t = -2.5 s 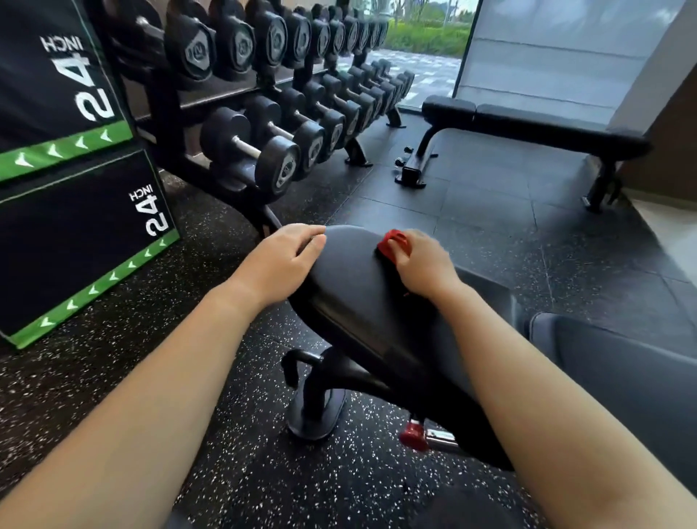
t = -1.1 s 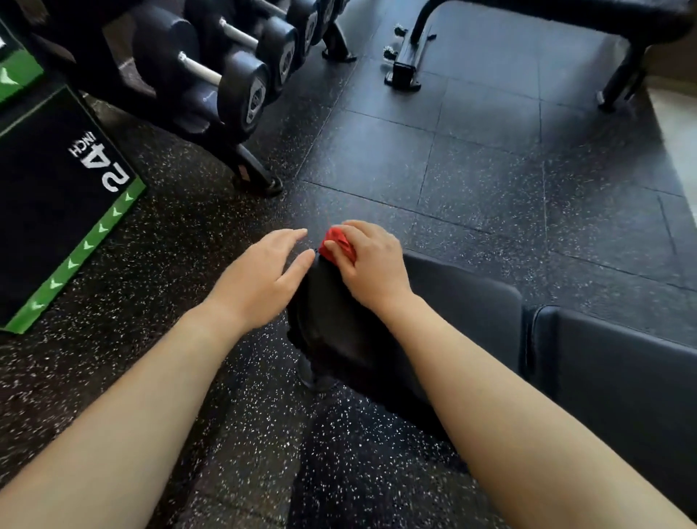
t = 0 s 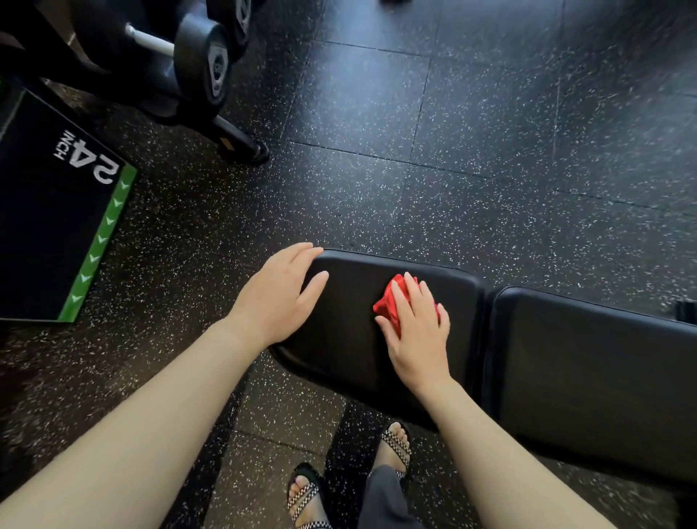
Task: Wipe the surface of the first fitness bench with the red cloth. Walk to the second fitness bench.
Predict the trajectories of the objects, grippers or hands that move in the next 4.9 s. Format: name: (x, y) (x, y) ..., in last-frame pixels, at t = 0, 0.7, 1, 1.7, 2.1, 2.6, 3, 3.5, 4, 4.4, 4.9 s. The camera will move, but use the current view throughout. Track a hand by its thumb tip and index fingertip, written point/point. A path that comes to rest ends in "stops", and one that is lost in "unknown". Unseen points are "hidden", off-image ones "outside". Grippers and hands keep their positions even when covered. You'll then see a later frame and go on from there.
red cloth: (399, 301) (360, 330) (150, 334) outside outside outside outside outside outside outside outside
left hand: (323, 272)/(319, 246) (272, 269)/(272, 228) (12, 214)/(56, 154) outside outside outside outside outside outside outside outside
right hand: (382, 314)/(394, 283) (355, 324)/(355, 292) (137, 323)/(143, 263) outside outside outside outside outside outside outside outside

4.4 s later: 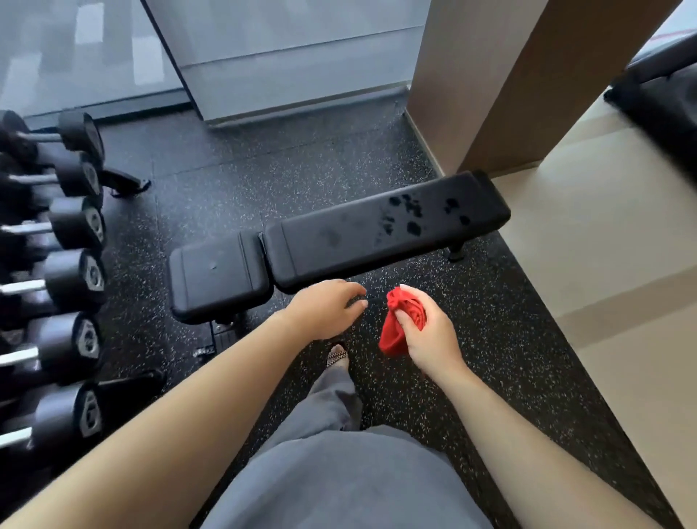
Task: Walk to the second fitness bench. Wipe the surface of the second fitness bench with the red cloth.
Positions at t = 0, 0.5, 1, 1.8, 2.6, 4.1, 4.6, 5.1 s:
red cloth: (401, 321) (415, 190) (467, 156) (521, 154) (522, 167) (459, 174) (472, 184) (472, 182)
left hand: (365, 301)/(365, 290) (385, 174)/(383, 173) (438, 149)/(427, 151) (492, 150)/(475, 154) (503, 173)/(488, 174) (461, 189)/(446, 179) (458, 189)/(446, 178) (463, 188)/(447, 178)
right hand: (398, 311)/(397, 287) (413, 180)/(413, 165) (462, 151)/(454, 139) (516, 149)/(504, 140) (518, 165)/(508, 160) (459, 176)/(454, 172) (471, 185)/(463, 178) (471, 185)/(463, 179)

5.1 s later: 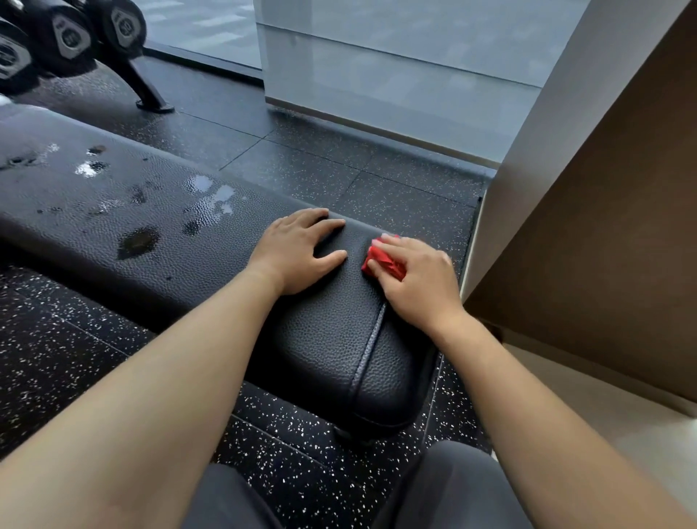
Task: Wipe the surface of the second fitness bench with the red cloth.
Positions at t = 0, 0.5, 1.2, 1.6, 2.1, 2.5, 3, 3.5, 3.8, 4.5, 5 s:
red cloth: (384, 259) (386, 279) (378, 290) (374, 260) (372, 296) (378, 316) (389, 263) (364, 323) (369, 349) (360, 321) (340, 266)
left hand: (346, 253)/(344, 219) (344, 269)/(342, 231) (346, 274)/(343, 231) (345, 270)/(341, 231) (341, 274)/(341, 234) (342, 287)/(339, 243) (341, 287)/(339, 245) (335, 298)/(334, 253) (328, 299)/(332, 259) (299, 288)/(305, 251) (295, 288)/(303, 248)
right hand: (367, 258)/(370, 239) (370, 279)/(367, 257) (362, 296)/(358, 267) (364, 258)/(365, 237) (358, 293)/(359, 270) (362, 323)/(361, 292) (379, 262)/(375, 242) (348, 324)/(347, 298) (355, 355)/(355, 319) (342, 323)/(343, 293) (333, 271)/(334, 241)

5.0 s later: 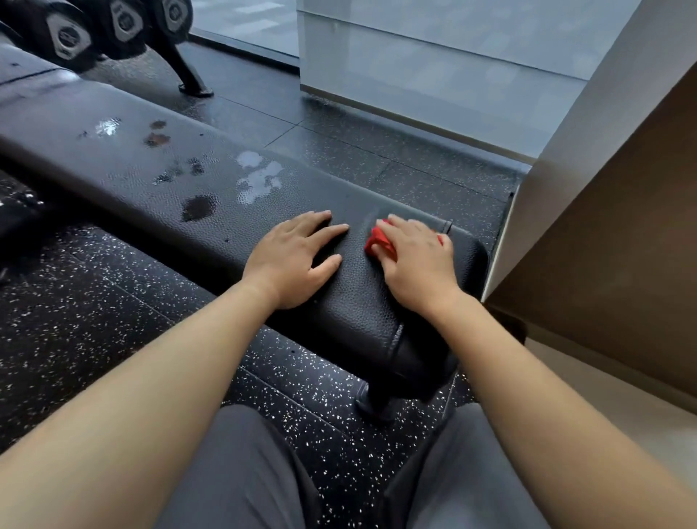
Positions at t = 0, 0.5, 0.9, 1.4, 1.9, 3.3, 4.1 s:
red cloth: (381, 240) (368, 205) (369, 226) (365, 198) (373, 258) (364, 302) (352, 293)
left hand: (340, 256)/(346, 222) (337, 255)/(345, 224) (335, 255)/(345, 225) (331, 249)/(341, 226) (331, 253)/(335, 220) (325, 261)/(328, 228) (317, 255)/(329, 226)
right hand: (375, 244)/(376, 217) (364, 202)/(364, 188) (363, 230)/(365, 205) (360, 195)/(361, 191) (366, 262)/(363, 233) (353, 312)/(351, 280) (338, 305)/(340, 269)

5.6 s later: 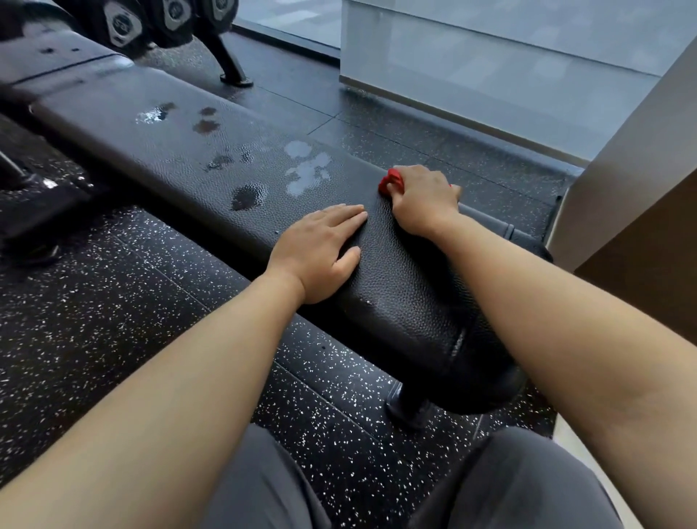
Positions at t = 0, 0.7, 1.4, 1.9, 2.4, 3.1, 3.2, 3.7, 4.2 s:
red cloth: (392, 183) (404, 296) (407, 321) (427, 307) (401, 264) (357, 266) (366, 247) (349, 267) (355, 213)
left hand: (359, 247)/(364, 210) (359, 249)/(367, 212) (357, 249)/(365, 212) (358, 243)/(363, 215) (357, 238)/(366, 210) (340, 225)/(358, 194) (339, 225)/(358, 193) (304, 225)/(338, 207) (303, 223)/(325, 187)
right hand: (390, 183)/(391, 172) (393, 308)/(390, 282) (397, 348)/(392, 306) (419, 336)/(416, 291) (395, 274)/(398, 248) (341, 265)/(366, 249) (356, 245)/(376, 225) (333, 266)/(351, 242) (346, 213)/(362, 192)

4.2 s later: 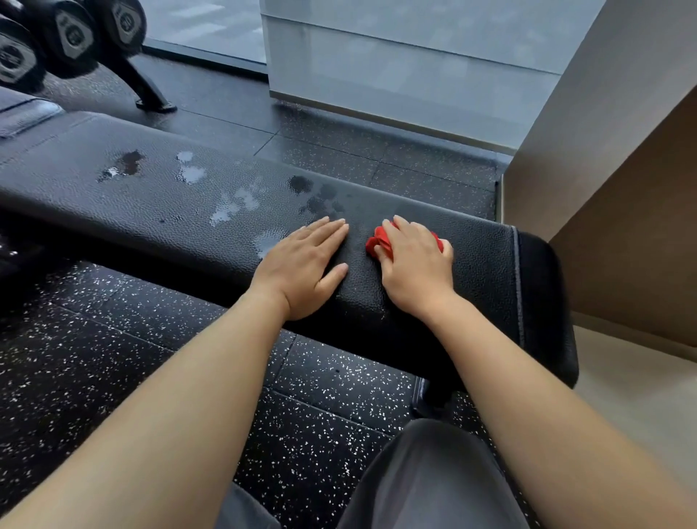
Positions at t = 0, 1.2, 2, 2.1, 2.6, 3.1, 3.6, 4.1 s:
red cloth: (382, 242) (372, 230) (403, 236) (411, 244) (399, 204) (408, 276) (395, 258) (393, 264)
left hand: (349, 264)/(347, 221) (349, 265)/(346, 225) (351, 267)/(347, 223) (354, 266)/(354, 223) (356, 264)/(359, 226) stops
right hand: (376, 244)/(382, 220) (369, 229)/(371, 210) (401, 235)/(403, 212) (409, 244)/(412, 220) (394, 203)/(399, 191) (397, 280)/(398, 251) (388, 262)/(391, 233) (377, 266)/(382, 239)

